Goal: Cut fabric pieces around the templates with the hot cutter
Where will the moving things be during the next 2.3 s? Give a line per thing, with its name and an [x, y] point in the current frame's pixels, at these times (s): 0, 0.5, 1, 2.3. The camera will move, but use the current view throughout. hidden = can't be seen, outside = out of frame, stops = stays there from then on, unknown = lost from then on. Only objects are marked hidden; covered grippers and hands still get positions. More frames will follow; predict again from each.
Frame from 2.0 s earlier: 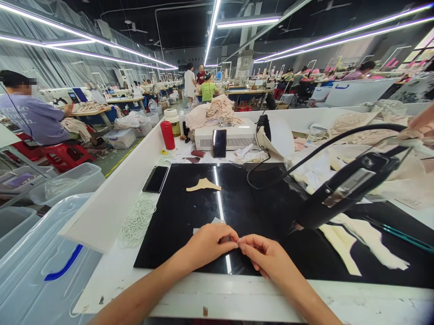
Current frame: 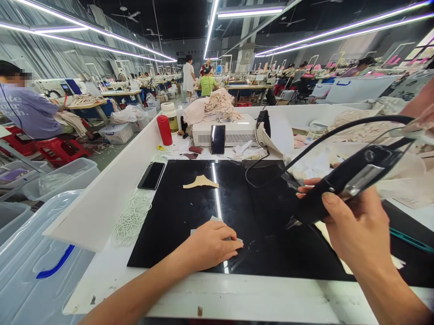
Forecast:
black hot cutter: [335, 186] [293, 185] [294, 181] [307, 182]

